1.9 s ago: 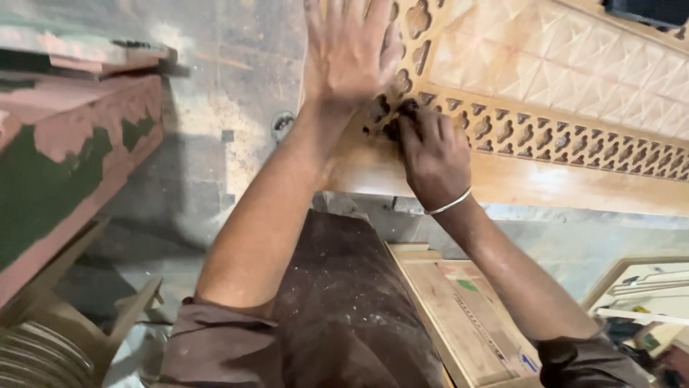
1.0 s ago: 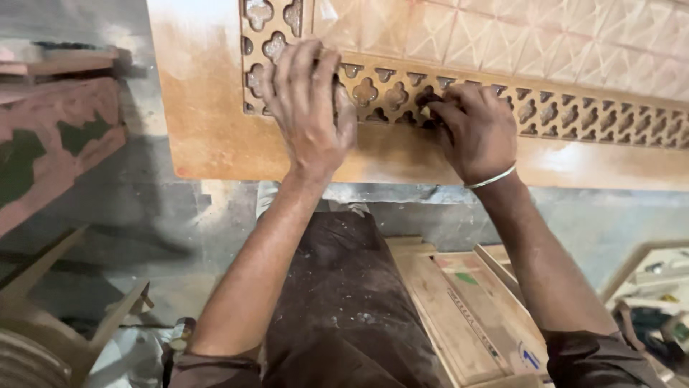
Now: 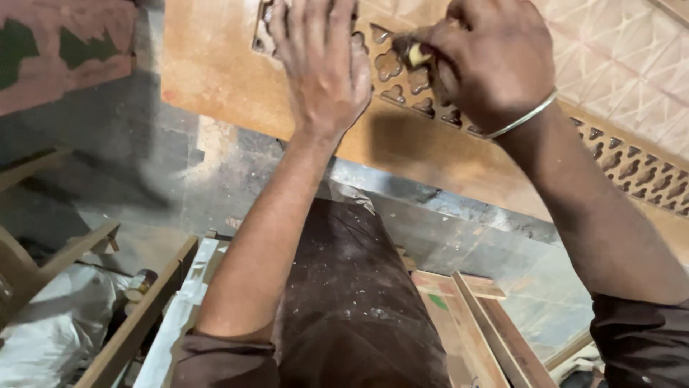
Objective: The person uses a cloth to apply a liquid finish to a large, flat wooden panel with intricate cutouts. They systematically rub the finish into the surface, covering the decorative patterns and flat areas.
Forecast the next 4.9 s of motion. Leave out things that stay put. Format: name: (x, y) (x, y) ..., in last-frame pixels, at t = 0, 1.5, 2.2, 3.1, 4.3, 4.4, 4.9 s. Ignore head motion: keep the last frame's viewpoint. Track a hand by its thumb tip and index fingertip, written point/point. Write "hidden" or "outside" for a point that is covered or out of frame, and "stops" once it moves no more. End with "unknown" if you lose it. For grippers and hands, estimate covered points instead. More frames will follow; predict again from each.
stained patterned cloth rag: (420, 56) (489, 99) (465, 78) (453, 51) (580, 130) (583, 133) (528, 138)
left hand: (355, 46)/outside (376, 76)/(384, 26) (382, 70)/(391, 21) (371, 53)/outside (492, 100)/(504, 62) (490, 98)/(501, 59) (492, 96)/(502, 51)
right hand: (433, 61)/(426, 49) (485, 98)/(488, 85) (464, 72)/(474, 60) (456, 59)/(464, 36) (582, 113)/(585, 109) (571, 117)/(576, 111) (533, 126)/(535, 121)

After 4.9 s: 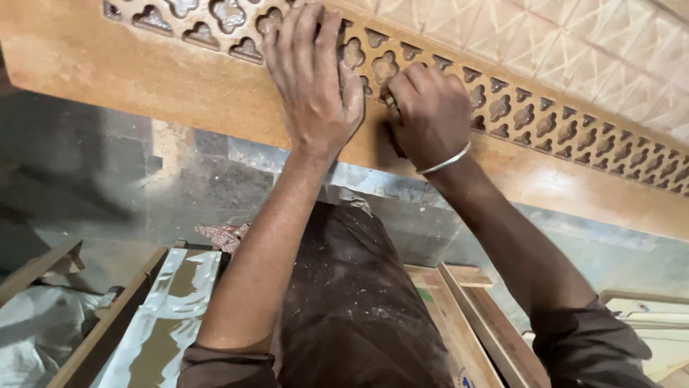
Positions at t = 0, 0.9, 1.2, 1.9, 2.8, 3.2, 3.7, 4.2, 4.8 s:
stained patterned cloth rag: (393, 110) (393, 121) (433, 119) (374, 89) (371, 94) (379, 89) (379, 57) (392, 70) (437, 97)
left hand: (343, 66)/(328, 11) (341, 72)/(334, 17) (336, 77)/(337, 23) (324, 60)/outside (323, 63)/(327, 4) (324, 51)/outside (319, 58)/outside (335, 56)/outside (333, 53)/outside
right hand: (395, 96)/(396, 91) (407, 115)/(390, 88) (462, 113)/(454, 86) (380, 98)/(376, 58) (384, 104)/(371, 63) (387, 94)/(372, 64) (387, 56)/(380, 53) (407, 70)/(395, 58) (436, 83)/(445, 80)

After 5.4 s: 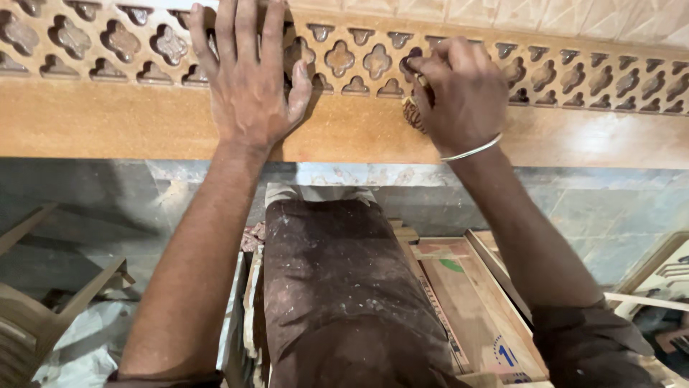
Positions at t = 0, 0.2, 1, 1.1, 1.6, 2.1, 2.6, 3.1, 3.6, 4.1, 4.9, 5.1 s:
stained patterned cloth rag: (416, 93) (413, 96) (419, 69) (402, 69) (397, 69) (404, 74) (387, 59) (382, 43) (453, 16) (490, 26) (536, 48) (530, 50)
left hand: (294, 64)/(269, 0) (292, 63)/outside (293, 70)/(266, 2) (291, 69)/(266, 1) (291, 65)/outside (293, 59)/outside (294, 59)/outside (297, 56)/outside (300, 55)/outside (301, 53)/outside (422, 56)/(409, 4) (420, 57)/(403, 5)
right hand: (407, 74)/(413, 65) (409, 85)/(408, 72) (412, 46)/(417, 37) (402, 45)/(407, 34) (397, 53)/(388, 35) (400, 44)/(409, 36) (386, 42)/(390, 21) (391, 32)/(392, 8) (447, 40)/outside (515, 41)/(503, 4) (531, 62)/(542, 37) (524, 57)/(543, 46)

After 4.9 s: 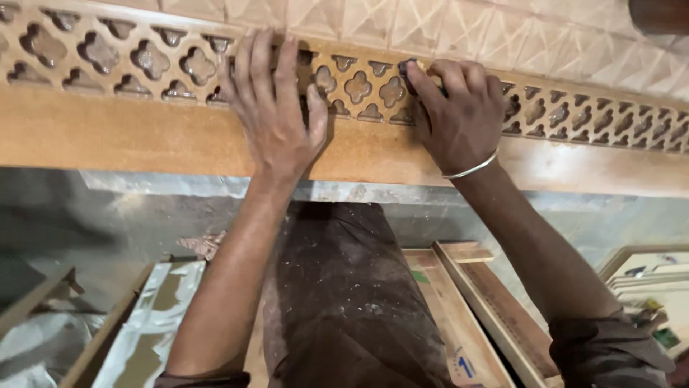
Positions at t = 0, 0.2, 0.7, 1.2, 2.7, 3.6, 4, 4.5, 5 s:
stained patterned cloth rag: (415, 82) (411, 83) (417, 95) (423, 97) (531, 110) (474, 102) (454, 99) (458, 89) (508, 78)
left hand: (308, 82)/(284, 33) (307, 83)/(279, 33) (314, 85)/(283, 34) (316, 81)/(286, 31) (330, 96)/(310, 44) (339, 101)/(321, 48) (336, 98)/(320, 47) (343, 97)/(331, 43) (343, 97)/(334, 49)
right hand: (413, 95)/(417, 73) (407, 90)/(421, 81) (414, 89)/(422, 85) (428, 87)/(422, 79) (537, 103)/(537, 91) (481, 93)/(474, 81) (454, 101)/(450, 88) (453, 84)/(462, 75) (503, 64)/(505, 55)

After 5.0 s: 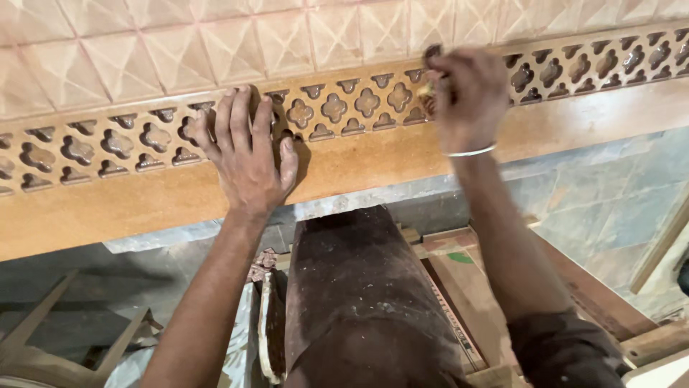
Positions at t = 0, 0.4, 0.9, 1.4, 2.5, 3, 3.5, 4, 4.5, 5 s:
stained patterned cloth rag: (434, 80) (435, 85) (439, 78) (440, 82) (523, 66) (546, 56) (547, 93) (539, 99) (537, 96) (530, 115)
left hand: (287, 138)/(265, 101) (282, 145)/(264, 108) (367, 117)/(360, 76) (373, 119)/(367, 74) (382, 120)/(369, 75) (379, 124)/(368, 77) (500, 114)/(506, 70) (500, 107)/(502, 62) (505, 115)/(513, 72) (500, 108)/(500, 68)
right hand: (424, 69)/(426, 58) (445, 75)/(437, 71) (447, 83)/(441, 71) (441, 69)/(443, 68) (510, 88)/(504, 58) (531, 81)/(528, 59) (548, 113)/(542, 87) (538, 115)/(529, 101) (548, 102)/(536, 88) (531, 118)/(529, 105)

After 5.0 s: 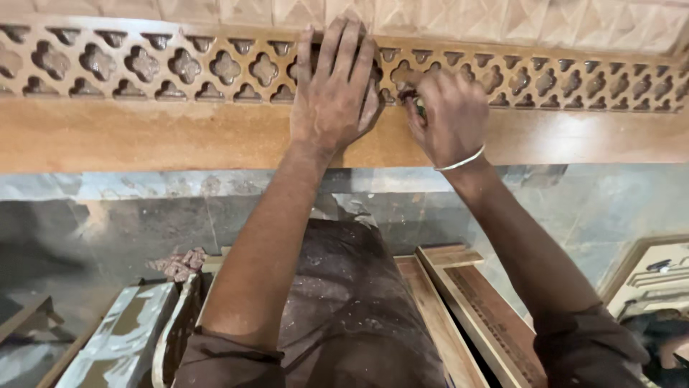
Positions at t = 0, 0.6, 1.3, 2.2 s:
stained patterned cloth rag: (415, 101) (426, 106) (428, 91) (523, 75)
left hand: (372, 83)/(367, 33) (371, 83)/(365, 29) (364, 82)/(363, 23) (446, 96)/(450, 48)
right hand: (416, 105)/(413, 89) (409, 101)/(416, 87) (438, 107)/(426, 95) (524, 76)/(527, 67)

